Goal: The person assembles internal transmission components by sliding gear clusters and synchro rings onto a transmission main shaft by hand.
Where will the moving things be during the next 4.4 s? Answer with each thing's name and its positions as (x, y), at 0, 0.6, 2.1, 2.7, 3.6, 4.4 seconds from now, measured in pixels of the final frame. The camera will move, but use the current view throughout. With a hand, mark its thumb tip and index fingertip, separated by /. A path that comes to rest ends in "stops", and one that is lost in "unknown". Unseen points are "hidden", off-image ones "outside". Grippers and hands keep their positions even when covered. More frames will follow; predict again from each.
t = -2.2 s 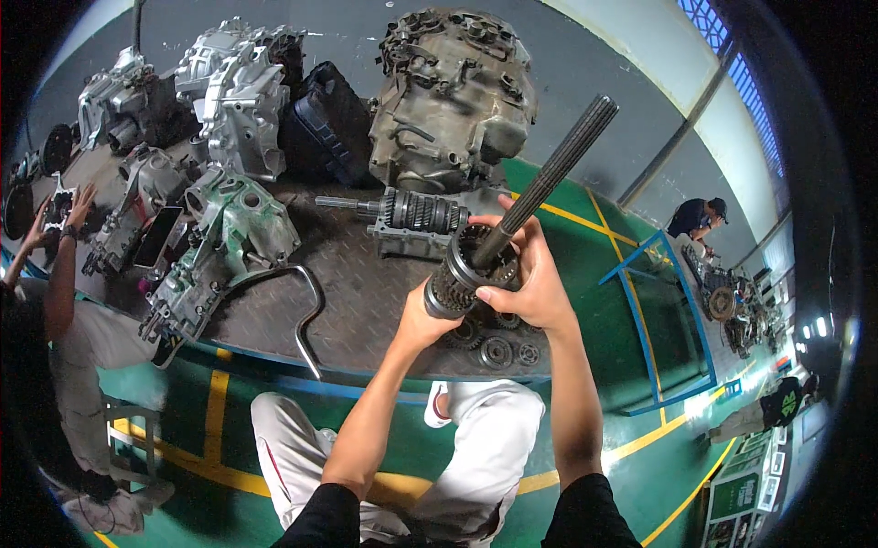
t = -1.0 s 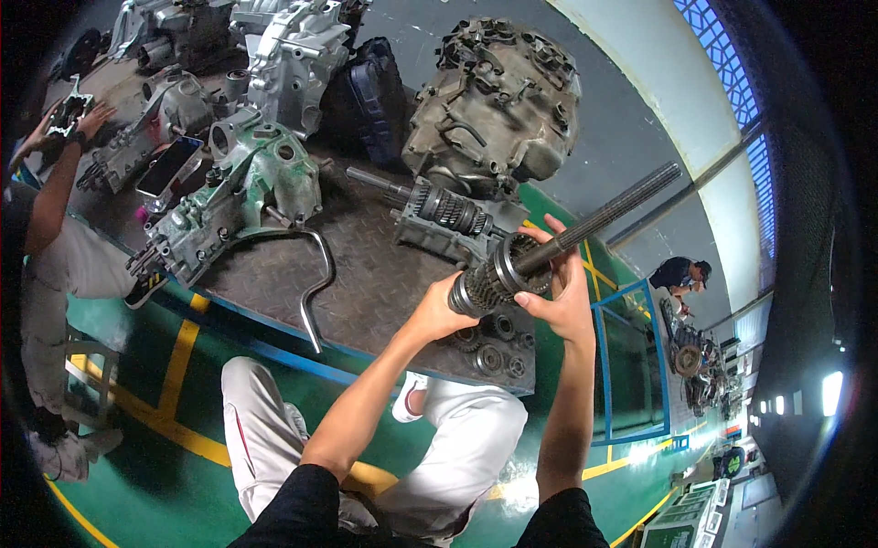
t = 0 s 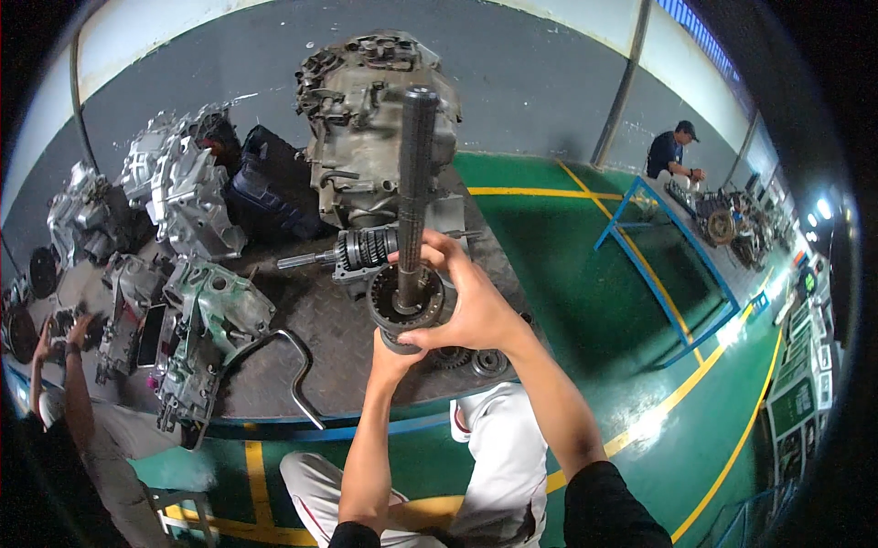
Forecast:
splined main shaft with gears: (410, 267) (351, 276) (458, 270) (453, 265) (444, 279) (441, 288)
synchro sleeve ring: (407, 299) (417, 295) (434, 286) (423, 294) (415, 305) (422, 311)
left hand: (431, 343)/(419, 314) (418, 356)/(406, 328) (442, 345)/(432, 314) (441, 337)/(429, 311) (438, 342)/(423, 310) (439, 344)/(426, 311)
right hand: (411, 341)/(418, 231) (405, 341)/(423, 229) (432, 332)/(445, 234) (414, 330)/(434, 245) (405, 339)/(425, 258) (416, 359)/(434, 263)

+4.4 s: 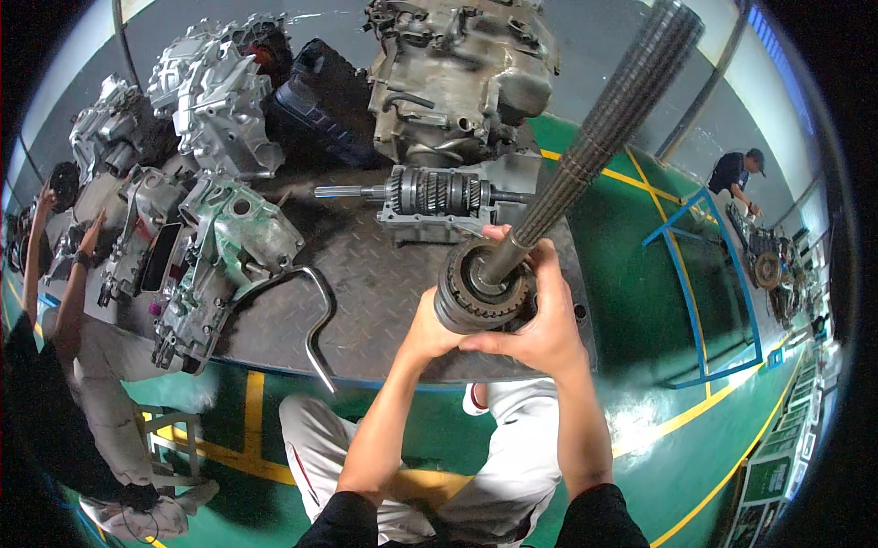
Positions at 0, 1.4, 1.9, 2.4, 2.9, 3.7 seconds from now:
splined main shaft with gears: (506, 258) (417, 223) (424, 215) (440, 204) (489, 212) (500, 198)
synchro sleeve ring: (487, 288) (424, 263) (430, 256) (441, 248) (471, 265) (474, 255)
large helical gear: hidden (489, 327) (526, 323) (630, 256) (718, 9) (503, 255)
left hand: (490, 324)/(482, 280) (455, 308)/(449, 287) (459, 304)/(452, 289) (460, 302)/(454, 281) (483, 306)/(476, 285) (486, 303)/(481, 277)
right hand: (466, 344)/(514, 232) (488, 352)/(478, 301) (521, 339)/(497, 295) (651, 247)/(580, 186) (683, 70)/outside (489, 290)/(509, 168)

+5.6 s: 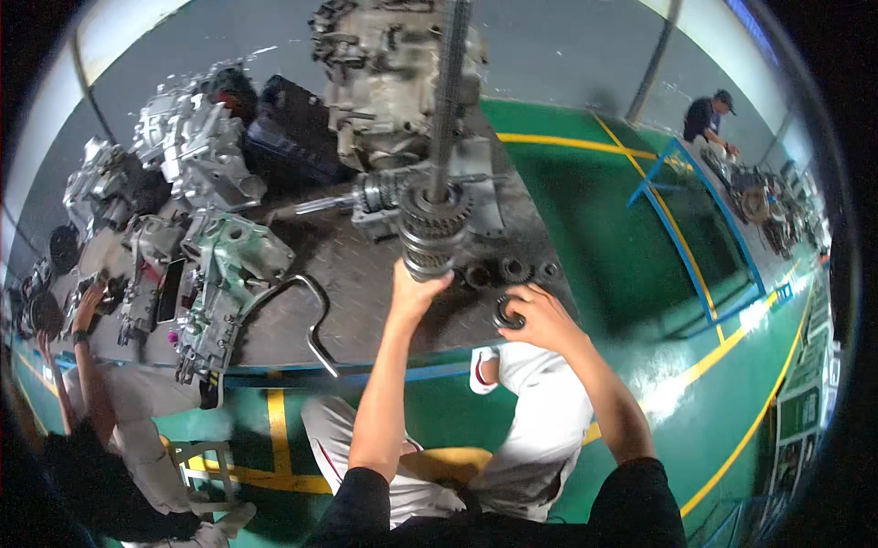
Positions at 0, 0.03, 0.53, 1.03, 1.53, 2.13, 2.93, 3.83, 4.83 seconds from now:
splined main shaft with gears: (436, 189) (439, 188) (392, 186) (384, 196) (390, 193) (395, 196) (464, 215) (459, 214) (416, 193)
synchro sleeve ring: (432, 237) (434, 237) (403, 236) (397, 246) (403, 244) (402, 250) (444, 264) (445, 266) (417, 257)
large helical gear: (435, 212) (437, 210) (398, 207) (391, 217) (396, 215) (399, 220) (455, 239) (454, 237) (426, 219)
left hand: (451, 278)/(444, 260) (451, 277)/(444, 259) (434, 276)/(424, 270) (430, 284)/(420, 272) (432, 281)/(422, 272) (434, 284)/(425, 264) (459, 292)/(446, 265) (457, 289)/(445, 262) (440, 286)/(429, 260)
right hand: (507, 336)/(516, 319) (506, 335)/(516, 319) (513, 309)/(521, 298) (552, 302)/(559, 290) (531, 313)/(538, 291) (499, 335)/(504, 317) (502, 331)/(508, 313) (476, 298)/(492, 243) (421, 256)/(423, 181)

